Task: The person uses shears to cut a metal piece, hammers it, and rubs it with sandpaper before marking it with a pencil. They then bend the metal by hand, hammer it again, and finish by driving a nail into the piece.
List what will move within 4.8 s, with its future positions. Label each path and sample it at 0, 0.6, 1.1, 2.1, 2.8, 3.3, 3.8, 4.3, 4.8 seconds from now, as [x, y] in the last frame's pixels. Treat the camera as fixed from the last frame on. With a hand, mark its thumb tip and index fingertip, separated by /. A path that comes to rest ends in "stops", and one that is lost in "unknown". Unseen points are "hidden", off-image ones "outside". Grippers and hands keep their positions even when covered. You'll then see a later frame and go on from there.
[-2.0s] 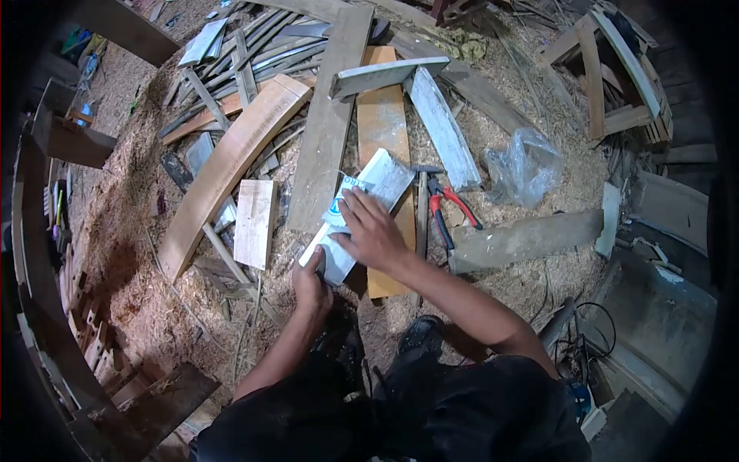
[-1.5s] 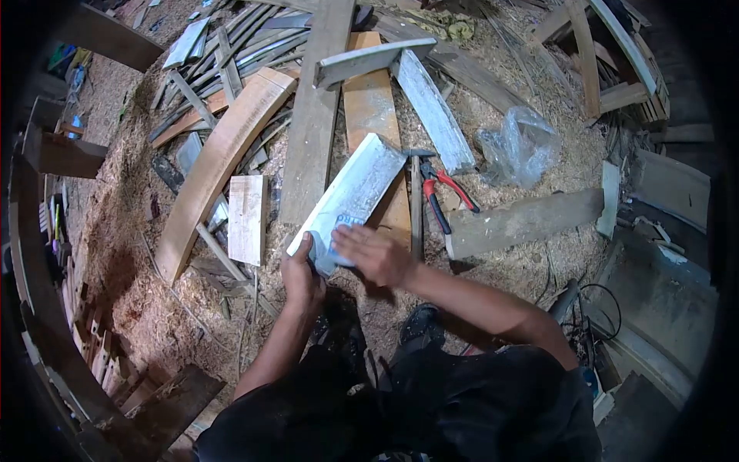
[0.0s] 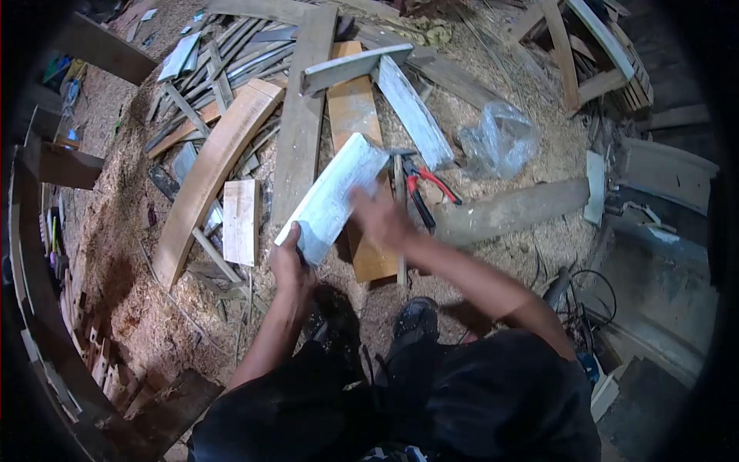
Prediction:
short white-painted board: [334, 196] [334, 203] [354, 205] [329, 170] [289, 206] [314, 156] [348, 140] [350, 157] [352, 174]
T-shaped white board assembly: [401, 95] [401, 95] [401, 95] [386, 73] [314, 70] [350, 47] [343, 52] [353, 86] [332, 75]
piece of sandpaper: [364, 194] [368, 156] [398, 150] [422, 198] stops
left hand: [295, 223]/[304, 219] [293, 232]/[307, 228] [321, 237]/[327, 229] [310, 217]/[309, 195] [306, 244]/[306, 187] [337, 165]/[326, 118] [390, 129]/[366, 79] [403, 145]/[386, 93] [382, 118]/[364, 73]
right hand: [357, 207]/[345, 196] [354, 184]/[340, 170] [396, 153]/[404, 161] [414, 123]/[424, 122] [376, 147]/[378, 131] [397, 146]/[402, 131] [464, 136]/[446, 87] [457, 155]/[442, 98] [427, 144]/[383, 68]

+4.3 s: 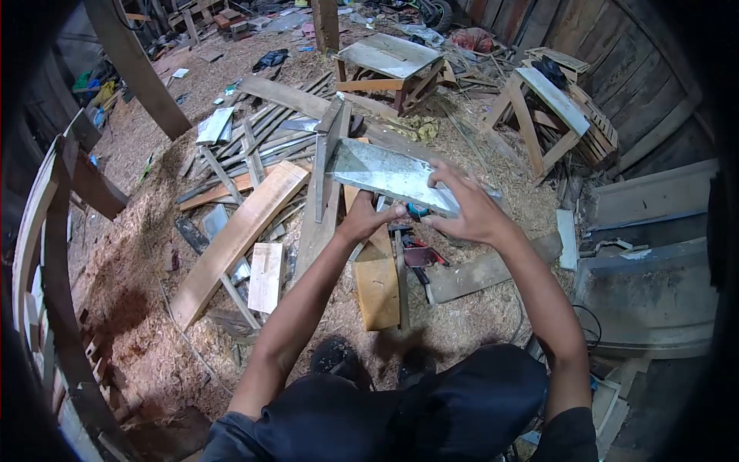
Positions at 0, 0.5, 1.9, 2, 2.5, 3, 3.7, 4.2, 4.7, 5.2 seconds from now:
short white-painted board: [372, 221] [372, 233] [363, 234] [364, 234] [365, 238] [364, 238] [370, 236] stops
T-shaped white board assembly: [375, 173] [363, 165] [368, 172] [371, 171] [369, 179] [368, 181] [365, 180] [372, 183] [372, 182] [382, 184]
left hand: [407, 211]/[394, 179] [394, 193]/[380, 164] [391, 200]/[384, 174] [388, 196]/[385, 171] [400, 213]/[397, 180] [394, 217]/[396, 181] [371, 183]/[381, 177] [367, 193]/[371, 189] [363, 190]/[358, 182] [377, 198]/[371, 184]
right hand: [441, 215]/[430, 179] [422, 208]/[397, 162] [437, 210]/[404, 172] [437, 210]/[404, 171] [405, 209]/[381, 169] [406, 212]/[380, 177] [406, 210]/[375, 176] [400, 263]/[417, 263] [387, 266]/[388, 260] [387, 264]/[389, 257]

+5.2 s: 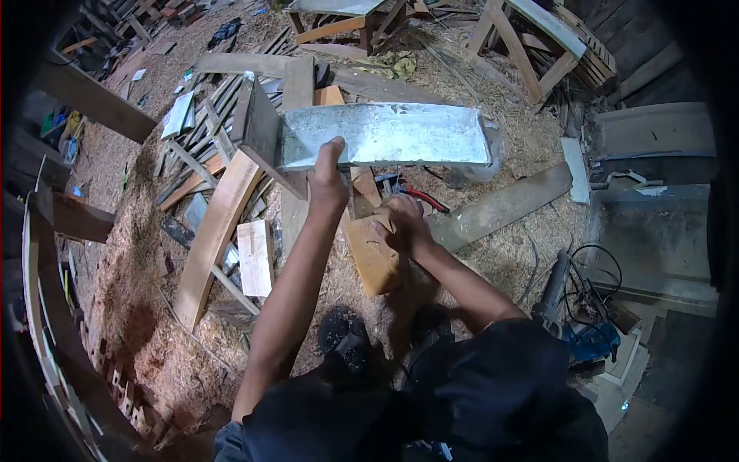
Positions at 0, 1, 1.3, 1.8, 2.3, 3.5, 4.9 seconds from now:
short white-painted board: [350, 193] [320, 142] [330, 138] [348, 197] hidden [338, 208] [336, 207]
T-shaped white board assembly: [349, 135] [307, 70] [320, 66] [341, 117] [322, 139] stops
small nail: hidden hidden [369, 134] [350, 106] [327, 137] [328, 137] hidden
left hand: [347, 152]/[336, 138] [275, 72]/[293, 76] [288, 64]/[304, 70] [342, 113]/[356, 109] [372, 166]/[348, 130] [361, 166]/[352, 134] [360, 166]/[355, 142]
right hand: [377, 222]/[379, 214] [380, 159]/[375, 151] [373, 127]/[371, 126] [355, 97]/[354, 94] [333, 137]/[334, 123] [337, 137]/[337, 125] [377, 157]/[340, 134]

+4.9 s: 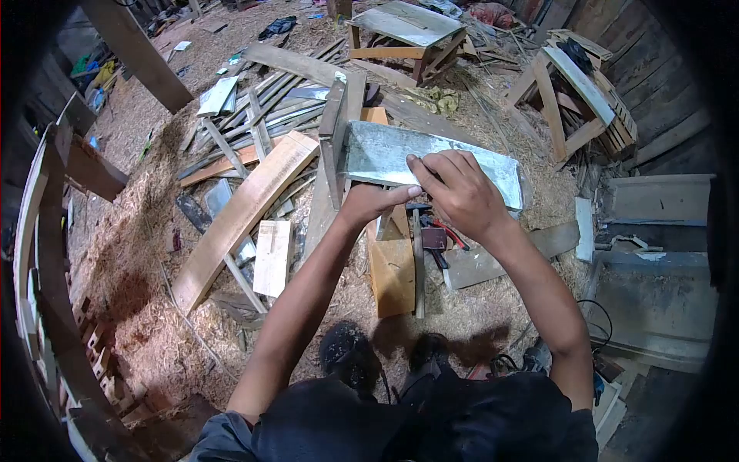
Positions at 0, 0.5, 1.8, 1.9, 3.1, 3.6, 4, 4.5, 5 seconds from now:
short white-painted board: [382, 225] [382, 226] [383, 222] [385, 225] [386, 228] [380, 213] [408, 198] [464, 190] [463, 200]
T-shaped white board assembly: [390, 157] [392, 158] [383, 160] [387, 161] [397, 160] [372, 152] [349, 171] [351, 208] [346, 215]
left hand: [416, 192]/[410, 168] [422, 193]/[417, 169] [404, 185]/[398, 166] [409, 189]/[405, 167] [398, 167]/[411, 169] [354, 160]/[363, 152] [314, 183]/[325, 168] [343, 212]/[353, 211] [367, 246]/[361, 206]
right hand: [436, 187]/[412, 159] [437, 189]/[415, 159] [422, 188]/[399, 161] [427, 187]/[405, 162] [442, 151]/[429, 135] [390, 235]/[372, 246] [411, 184]/[397, 184] [452, 191]/[447, 189] [451, 202]/[445, 204]

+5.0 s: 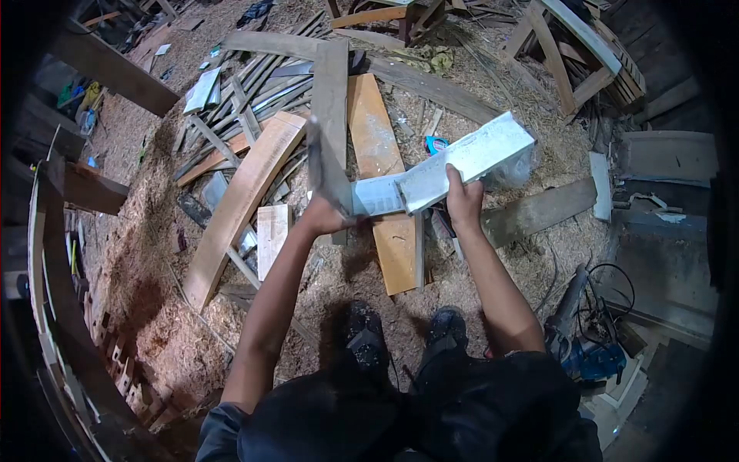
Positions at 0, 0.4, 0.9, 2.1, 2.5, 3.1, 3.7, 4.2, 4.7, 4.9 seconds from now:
short white-painted board: [464, 162] [436, 131] [428, 157] [425, 147] [414, 134] [500, 136] [475, 139] [432, 122] [429, 125] [429, 117]
T-shaped white board assembly: [341, 191] [352, 184] [362, 188] [357, 176] [359, 166] [327, 184] [329, 184] [342, 187] [330, 192] [330, 186]
left hand: [366, 221]/[356, 179] [381, 225]/[368, 184] [378, 228]/[364, 179] [357, 218]/[342, 170] [367, 213]/[352, 168] [379, 206]/[361, 185] [391, 215]/[362, 185] [394, 220]/[371, 178] [388, 213]/[367, 174] [389, 206]/[370, 172]
right hand: [451, 165]/[446, 167] [410, 170]/[414, 160] [405, 186]/[412, 172] [402, 175]/[409, 163] [399, 169]/[403, 151] [483, 136]/[475, 130] [444, 157]/[442, 153] [408, 136]/[401, 143] [411, 131]/[402, 150] [408, 126]/[402, 144]

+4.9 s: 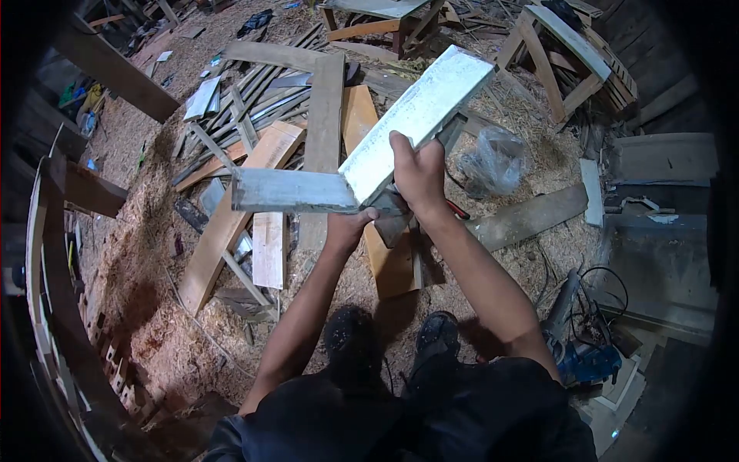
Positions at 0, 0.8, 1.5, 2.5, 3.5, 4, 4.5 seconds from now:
short white-painted board: [416, 125] [427, 136] [423, 144] [349, 157] [365, 192] [360, 186] [357, 173]
T-shaped white board assembly: [323, 192] [346, 186] [348, 185] [307, 108] [370, 127] [336, 130] [333, 132]
left hand: [379, 210]/[361, 179] [382, 213]/[367, 168] [375, 193]/[358, 172] [339, 138]/[307, 117] [360, 173]/[353, 98] [383, 204]/[359, 184] [377, 160]/[373, 140]
right hand: [396, 133]/[391, 150] [412, 142]/[405, 155] [407, 147]/[400, 161] [340, 169]/[374, 136] [405, 147]/[385, 82] [402, 161]/[390, 93] [399, 162]/[388, 92]

